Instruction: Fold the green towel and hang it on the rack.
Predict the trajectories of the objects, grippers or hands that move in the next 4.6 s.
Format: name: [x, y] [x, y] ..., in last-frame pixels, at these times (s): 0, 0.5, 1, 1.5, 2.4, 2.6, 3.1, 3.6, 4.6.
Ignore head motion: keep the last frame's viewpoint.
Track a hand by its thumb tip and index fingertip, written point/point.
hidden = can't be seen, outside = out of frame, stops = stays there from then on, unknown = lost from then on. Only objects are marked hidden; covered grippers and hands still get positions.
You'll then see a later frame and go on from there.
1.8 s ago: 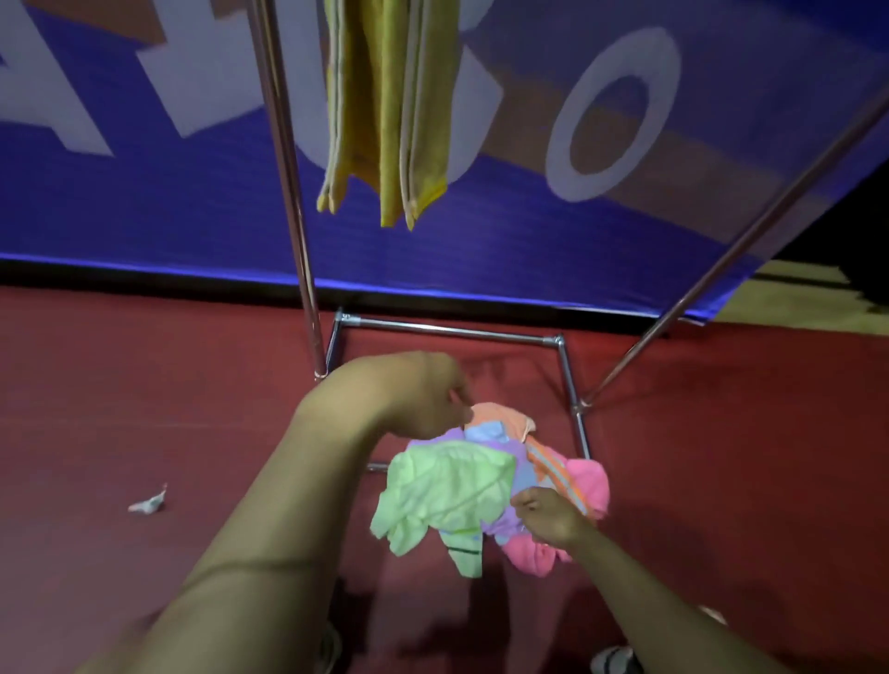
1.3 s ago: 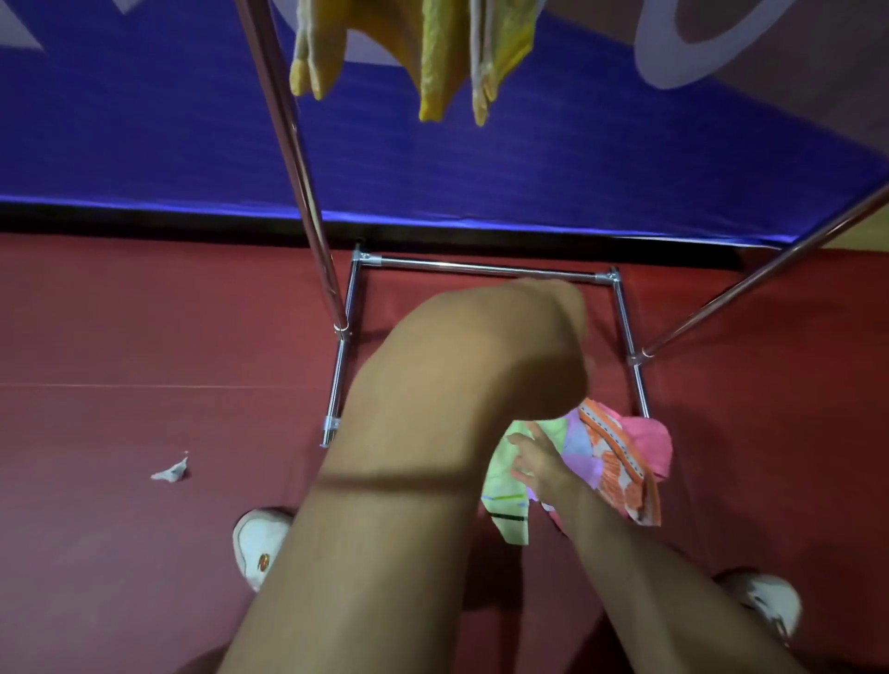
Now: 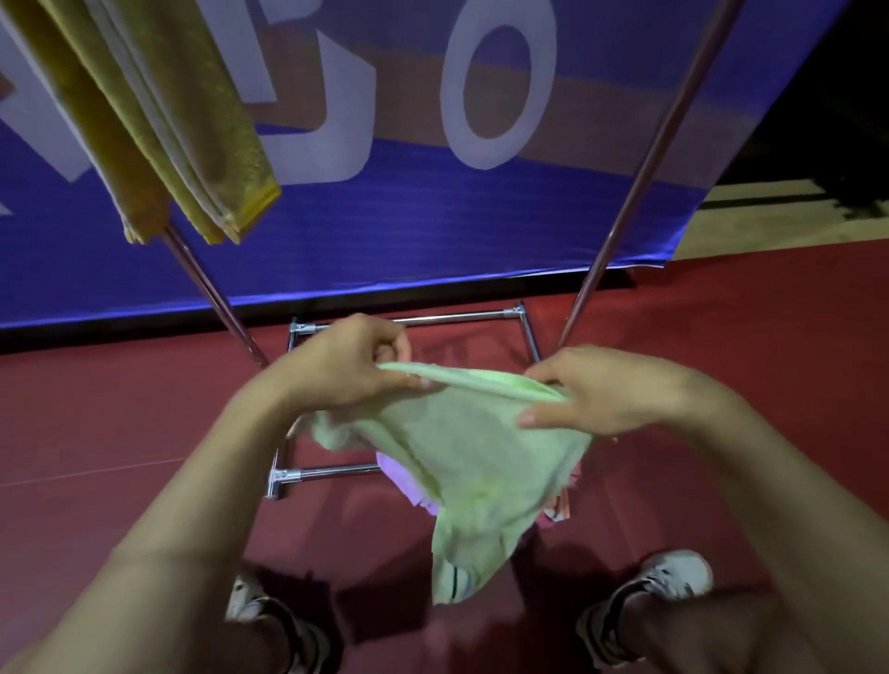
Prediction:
light green striped towel: [472, 459] [469, 406] [475, 418] [444, 426] [438, 426] [449, 430] [408, 393] [427, 413] [431, 434]
left hand: [440, 383]/[395, 371] [418, 348]/[421, 331] [442, 322]/[460, 304] [440, 328]/[445, 304] [408, 299]/[420, 341] [419, 330]/[423, 370] [387, 299]/[417, 261] [397, 347]/[452, 339] [415, 358]/[443, 330]
right hand: [516, 422]/[535, 415] [523, 305]/[573, 345] [484, 318]/[473, 323] [474, 336]/[449, 342] [474, 330]/[451, 323] [490, 332]/[461, 329] [423, 374]/[414, 372] [460, 339]/[440, 289] [469, 371]/[457, 342]

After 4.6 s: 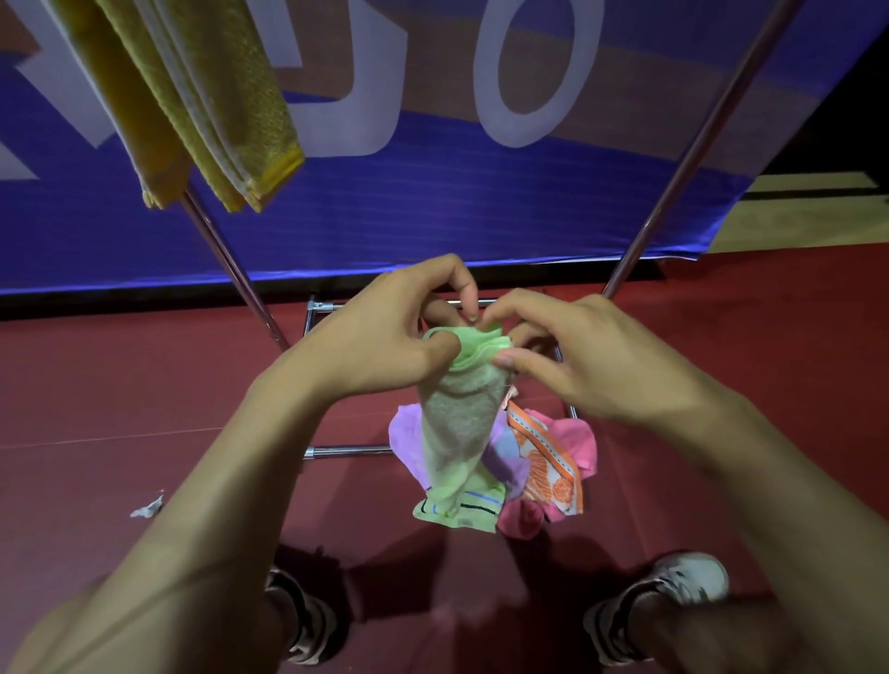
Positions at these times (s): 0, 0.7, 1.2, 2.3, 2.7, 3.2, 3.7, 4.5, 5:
light green striped towel: [461, 424] [479, 407] [492, 334] [515, 572] [370, 404] [429, 406] [487, 428] [429, 403] [420, 410]
left hand: [439, 341]/[471, 312] [483, 323]/[458, 314] [479, 128]/[457, 75] [530, 243]/[635, 243] [285, 200]/[339, 184] [411, 300]/[408, 305] [471, 486]/[469, 455] [454, 370]/[446, 372] [462, 356]/[432, 376]
right hand: [496, 357]/[484, 326] [527, 317]/[532, 300] [585, 117]/[596, 121] [705, 62]/[597, 87] [454, 578]/[437, 543] [470, 391]/[445, 400] [475, 389]/[448, 391] [510, 328]/[455, 355] [522, 329]/[520, 323]

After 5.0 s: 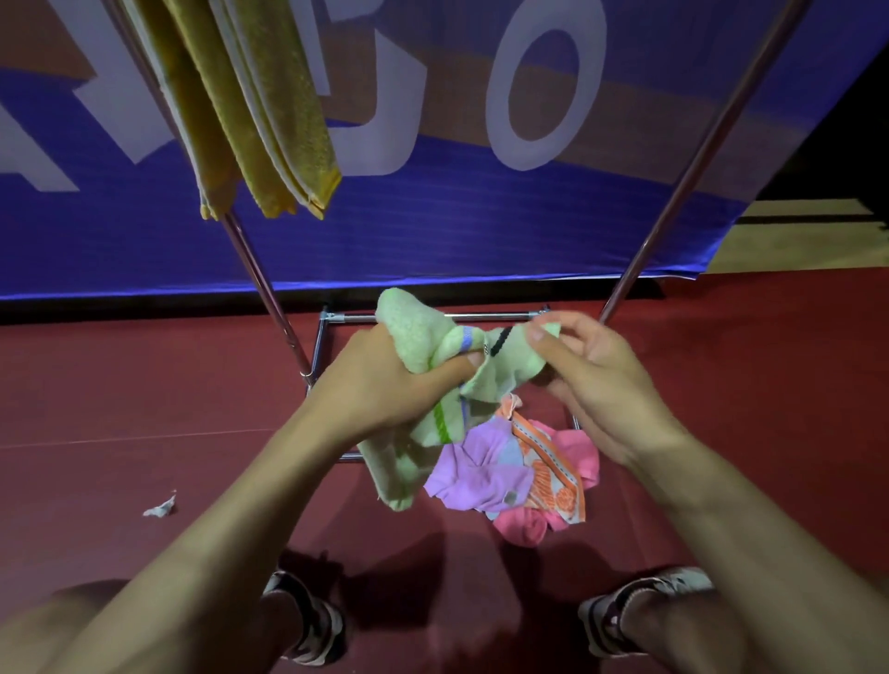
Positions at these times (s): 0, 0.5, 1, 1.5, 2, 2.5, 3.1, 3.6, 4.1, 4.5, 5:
light green striped towel: [438, 403] [467, 428] [459, 422] [460, 411] [446, 412] [480, 439] [490, 419] [451, 384] [465, 423] [496, 409] [494, 422]
left hand: [477, 353]/[449, 372] [508, 342]/[521, 365] [507, 314]/[501, 355] [497, 316]/[493, 364] [445, 280]/[435, 320] [522, 356]/[499, 358] [526, 368]/[517, 364] [446, 307]/[434, 329] [492, 329]/[480, 367] [508, 342]/[530, 330] [527, 367]/[542, 352]
right hand: [531, 332]/[529, 327] [547, 352]/[546, 334] [482, 395]/[515, 361] [495, 369]/[506, 342] [574, 316]/[571, 305] [519, 347]/[538, 344] [523, 345]/[541, 359] [536, 379]/[535, 376] [550, 369]/[534, 356] [561, 327]/[562, 326] [530, 345]/[510, 339]

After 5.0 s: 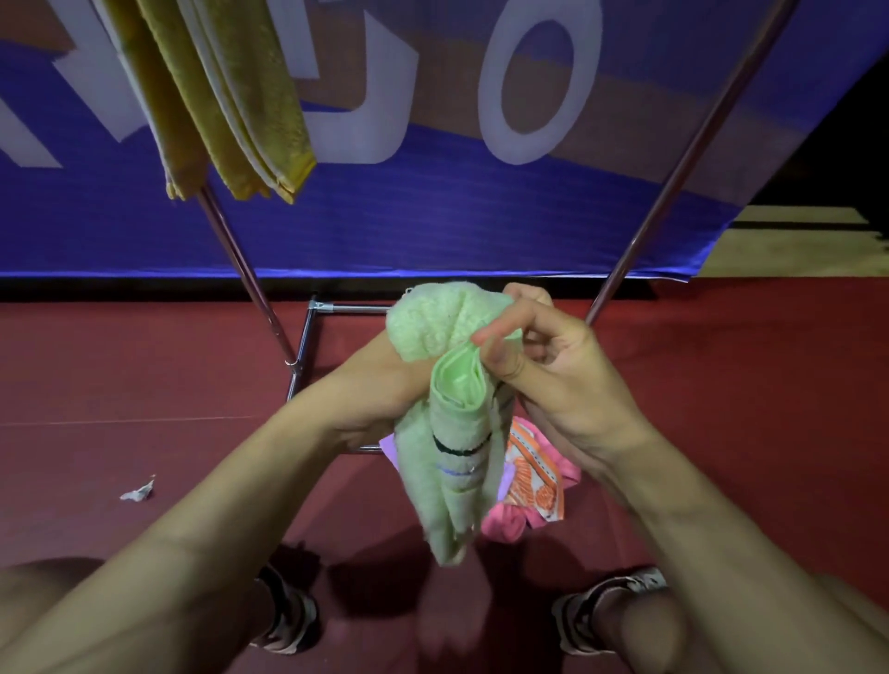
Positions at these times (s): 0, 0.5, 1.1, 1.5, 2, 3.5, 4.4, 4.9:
light green striped towel: [451, 417] [457, 371] [429, 438] [400, 377] [461, 419] [452, 374] [368, 339] outside
left hand: [491, 362]/[508, 348] [472, 340]/[466, 355] [338, 240]/[359, 238] [232, 267]/[235, 280] [475, 424]/[492, 403] [436, 291]/[480, 296] [295, 323]/[317, 323] [287, 189]/[356, 189]
right hand: [484, 339]/[471, 332] [488, 319]/[487, 356] [579, 307]/[572, 304] [641, 344]/[639, 349] [521, 335]/[502, 334] [450, 382]/[444, 359] [387, 329]/[335, 291] unknown

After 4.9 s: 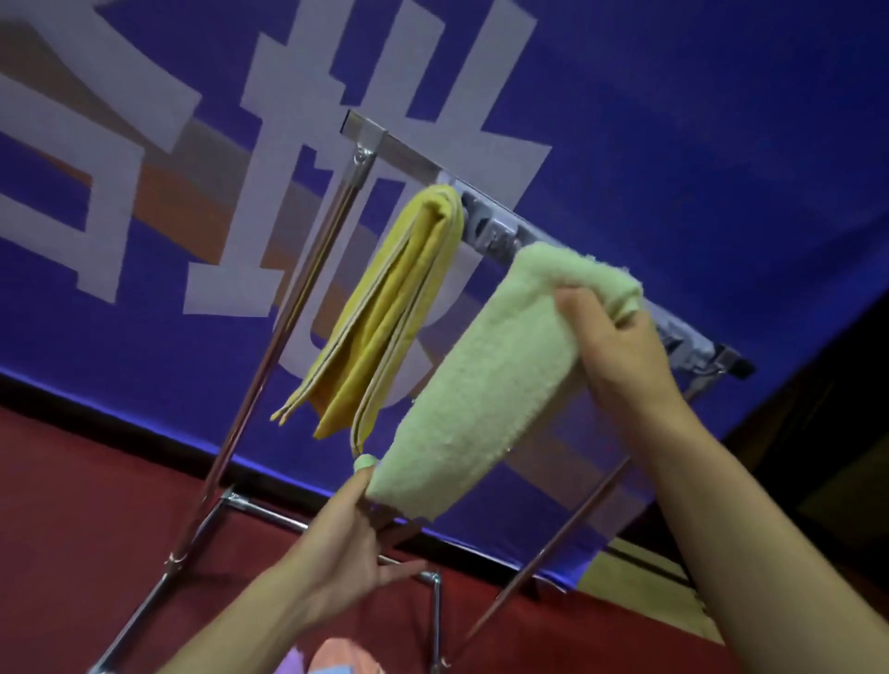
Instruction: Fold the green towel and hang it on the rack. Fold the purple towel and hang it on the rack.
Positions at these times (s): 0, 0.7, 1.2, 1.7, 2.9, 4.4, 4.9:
light green striped towel: [489, 382] [461, 344] [439, 356] [434, 364] [442, 358] [406, 409] [406, 409]
purple towel: [290, 661] [290, 661] [290, 661] [290, 661] [290, 661] [290, 661] [358, 635]
left hand: [379, 464]/[418, 479] [399, 449]/[408, 451] [382, 462]/[397, 467] [372, 467]/[384, 475] [385, 461]/[398, 469] [385, 614]/[370, 614] [372, 618]/[352, 627]
right hand: [557, 290]/[542, 296] [527, 219]/[525, 250] [490, 239]/[521, 245] [496, 230]/[493, 221] [500, 212]/[518, 214] outside outside

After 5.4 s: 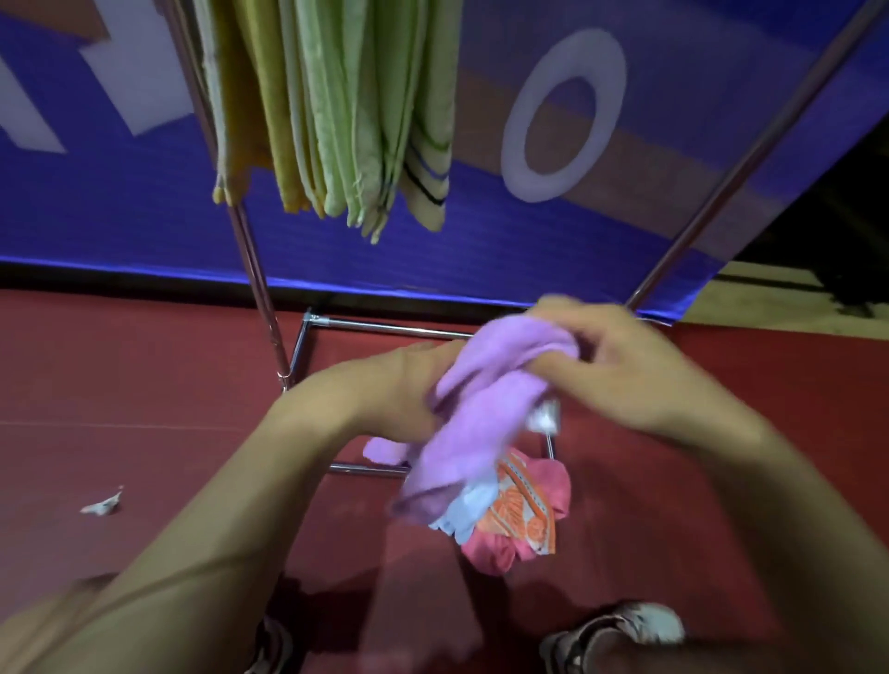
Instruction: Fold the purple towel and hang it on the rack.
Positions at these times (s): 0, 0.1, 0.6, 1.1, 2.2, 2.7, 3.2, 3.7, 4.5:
purple towel: [472, 417] [455, 414] [482, 401] [475, 445] [451, 388] [455, 418] [468, 431] [466, 439] [473, 437]
left hand: [460, 428]/[486, 378] [484, 407]/[475, 386] [433, 407]/[408, 396] [510, 404]/[486, 390] [428, 284]/[428, 294] [479, 312]/[496, 326] [528, 332]/[550, 325] [501, 363]/[527, 318] [506, 347]/[535, 324]
right hand: [529, 361]/[496, 358] [568, 357]/[540, 353] [549, 323]/[521, 299] [499, 387]/[496, 370] [537, 320]/[529, 305] [521, 338]/[515, 342] [511, 333]/[502, 346] [504, 336]/[498, 344] [504, 345]/[508, 350]

